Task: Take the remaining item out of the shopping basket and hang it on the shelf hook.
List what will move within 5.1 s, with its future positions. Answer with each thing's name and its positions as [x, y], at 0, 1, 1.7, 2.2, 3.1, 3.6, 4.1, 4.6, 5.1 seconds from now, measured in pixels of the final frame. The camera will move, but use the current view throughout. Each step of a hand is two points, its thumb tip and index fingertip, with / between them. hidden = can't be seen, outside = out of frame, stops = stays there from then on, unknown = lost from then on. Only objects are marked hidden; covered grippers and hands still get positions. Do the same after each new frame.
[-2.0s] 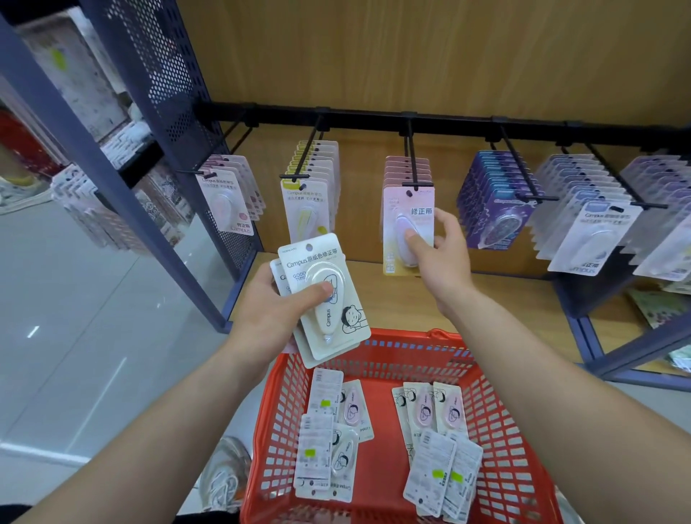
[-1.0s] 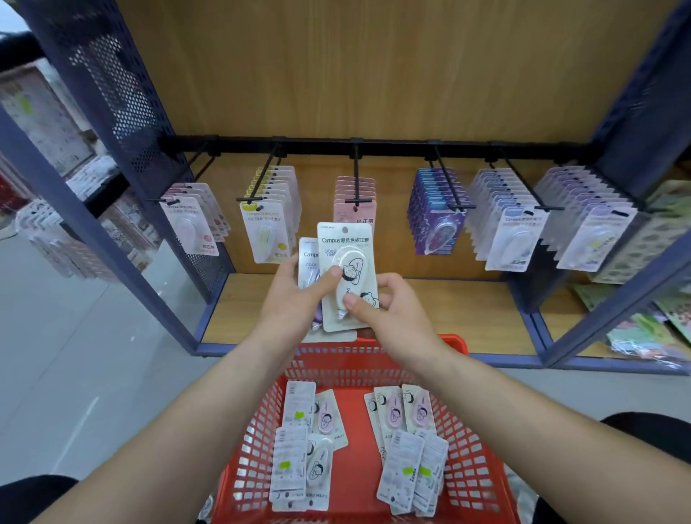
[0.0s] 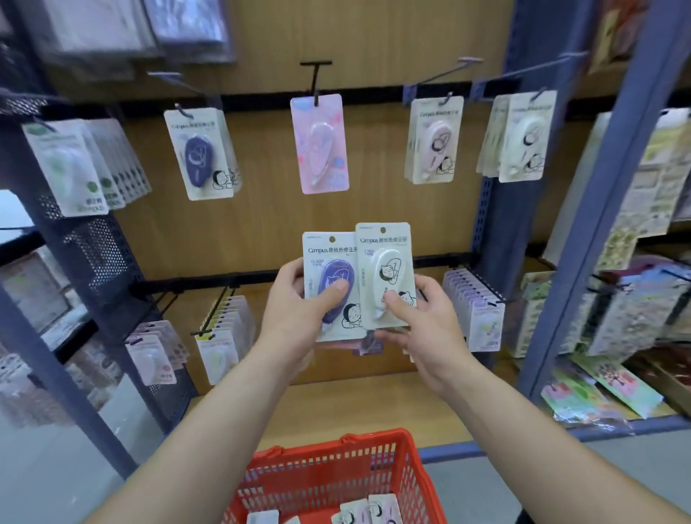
white Campus correction tape pack: [385, 274] [536, 132] [529, 137] stops
purple Campus correction tape pack: [334, 285] [427, 182] [415, 201] [327, 229] [194, 144] [199, 153] stops
pink patterned correction tape pack: [337, 345] [421, 233] [420, 253] [324, 289] [132, 233] [123, 227] [181, 206] [314, 141] [318, 133]
left hand: [345, 285]/[324, 262] [445, 174]/[415, 156] [427, 196]/[417, 185] [329, 218]/[314, 208] [122, 225]/[115, 203] [111, 219]/[106, 199] [173, 197]/[163, 178] [311, 131]/[298, 114] [312, 120]/[307, 102]
right hand: [385, 292]/[393, 281] [545, 136]/[551, 123] [446, 194]/[444, 196] [334, 241]/[343, 241] [193, 149]/[205, 149] [198, 157]/[215, 152] [239, 196]/[257, 182] [359, 198]/[370, 186] [366, 202]/[373, 191]

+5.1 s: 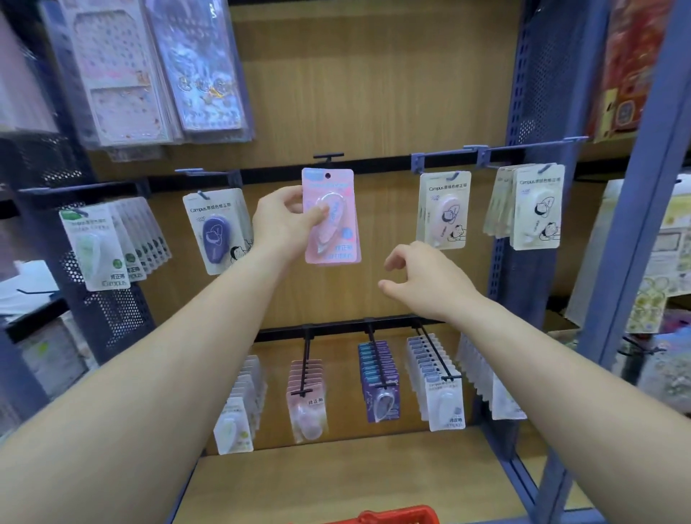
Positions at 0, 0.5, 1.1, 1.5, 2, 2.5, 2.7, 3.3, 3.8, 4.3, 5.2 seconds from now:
left hand: [324, 205]/[318, 188] [325, 208]/[326, 198] [333, 249]/[305, 229] [320, 463]/[307, 428] outside outside outside outside outside outside outside
right hand: [377, 281]/[384, 268] [376, 286]/[383, 275] [373, 301]/[378, 288] [362, 423]/[368, 401] outside outside outside outside outside outside [329, 514]/[361, 465]

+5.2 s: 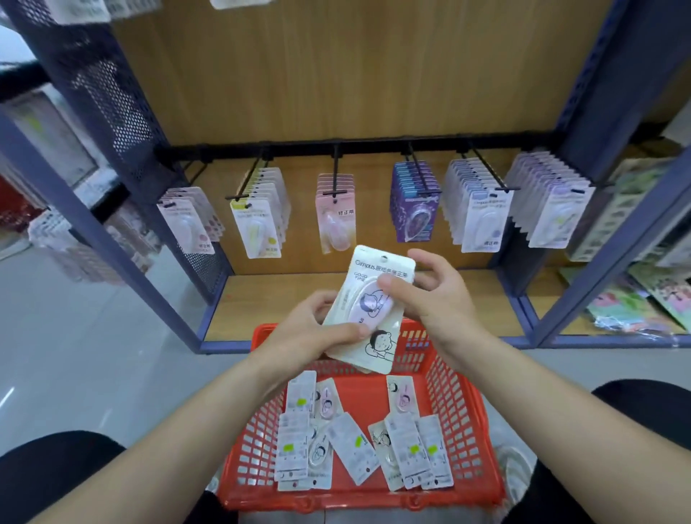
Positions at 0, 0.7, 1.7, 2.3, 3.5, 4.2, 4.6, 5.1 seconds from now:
pink Campus correction tape pack: [369, 309] [351, 270] [352, 247] [418, 81] outside outside hidden hidden
pink Campus correction tape pack: hidden [324, 273] [300, 241] [357, 95] outside outside outside outside
pink Campus correction tape pack: hidden [314, 273] [263, 229] [326, 73] outside outside outside outside
left hand: [371, 334]/[355, 305] [357, 290]/[333, 273] [299, 250]/[278, 232] [370, 95]/[342, 77] outside outside outside outside
right hand: [373, 282]/[402, 253] [368, 266]/[365, 264] [351, 237]/[359, 237] [427, 43]/[418, 85] outside outside outside outside

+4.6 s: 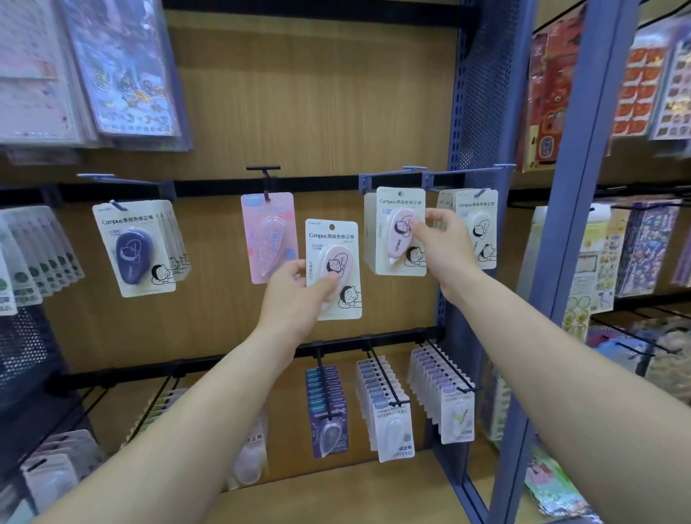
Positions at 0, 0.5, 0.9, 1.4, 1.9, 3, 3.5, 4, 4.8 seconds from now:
pink Campus correction tape pack: [334, 270] [355, 254] [395, 228] [397, 232] [400, 231] hidden hidden hidden hidden
left hand: [334, 272]/[328, 263] [352, 265]/[344, 252] [386, 236]/[379, 213] [388, 233]/[382, 199] [369, 317]/[355, 294] outside outside outside outside
right hand: [416, 214]/[418, 211] [408, 236]/[419, 229] [426, 270]/[428, 261] [427, 283]/[430, 267] [386, 340]/[392, 318] outside outside outside outside

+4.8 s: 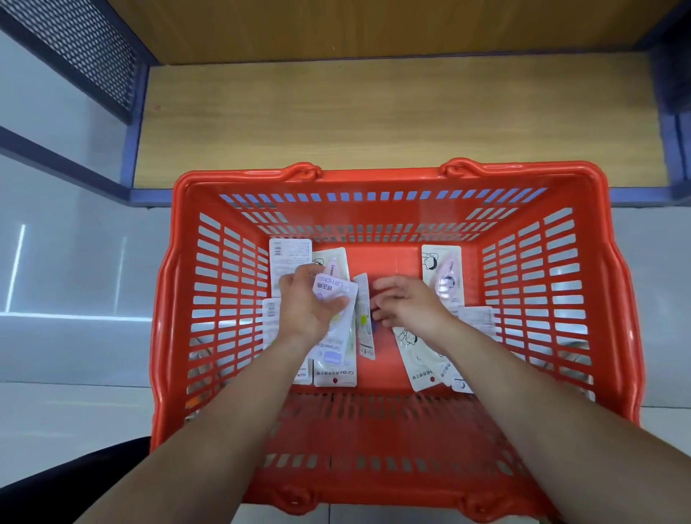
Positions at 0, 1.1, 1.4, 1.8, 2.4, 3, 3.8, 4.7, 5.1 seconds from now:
lavender correction tape pack: [333, 319] [353, 317] [394, 306] [390, 307] [389, 304] [428, 360] hidden hidden hidden
purple Campus correction tape pack: [364, 316] [379, 292] [416, 292] [413, 291] [414, 290] [444, 276] hidden hidden hidden
pink Campus correction tape pack: [331, 267] [331, 267] [337, 290] [348, 288] [348, 270] [371, 267] hidden [546, 242] hidden
left hand: [345, 296]/[321, 270] [351, 285]/[348, 277] [341, 305]/[330, 275] [358, 305]/[343, 274] [348, 285]/[334, 251] [374, 280]/[351, 255] unknown
right hand: [380, 301]/[373, 289] [371, 294]/[378, 278] [406, 290]/[416, 277] [401, 285]/[414, 275] [404, 288]/[414, 276] [424, 257]/[413, 239] unknown

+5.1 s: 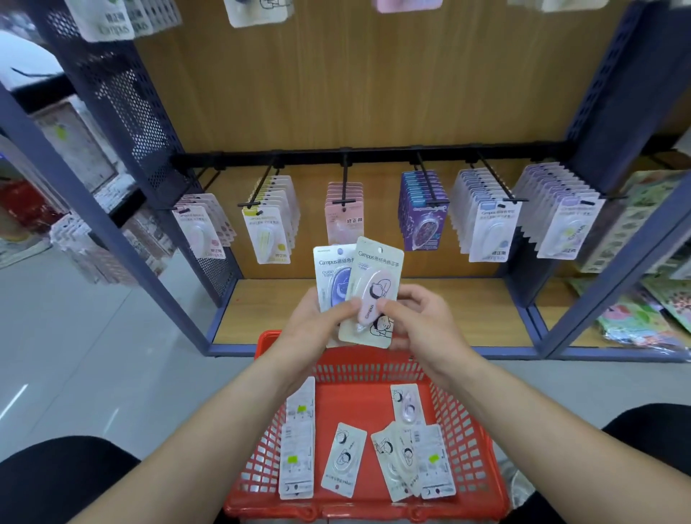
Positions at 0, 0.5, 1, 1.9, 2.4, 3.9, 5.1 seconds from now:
lavender correction tape pack: hidden hidden hidden outside outside [139, 22] [447, 262]
purple Campus correction tape pack: [337, 287] [374, 247] [514, 79] outside outside outside outside
pink Campus correction tape pack: [371, 293] [422, 247] [572, 100] outside outside stops
left hand: [360, 302]/[354, 287] [382, 257]/[377, 239] [523, 94]/[477, 72] outside outside [140, 29]/[126, 8] [447, 270]/[439, 260]
right hand: [376, 302]/[377, 296] [431, 258]/[431, 248] [583, 109]/[586, 92] outside outside outside [508, 273]/[514, 265]

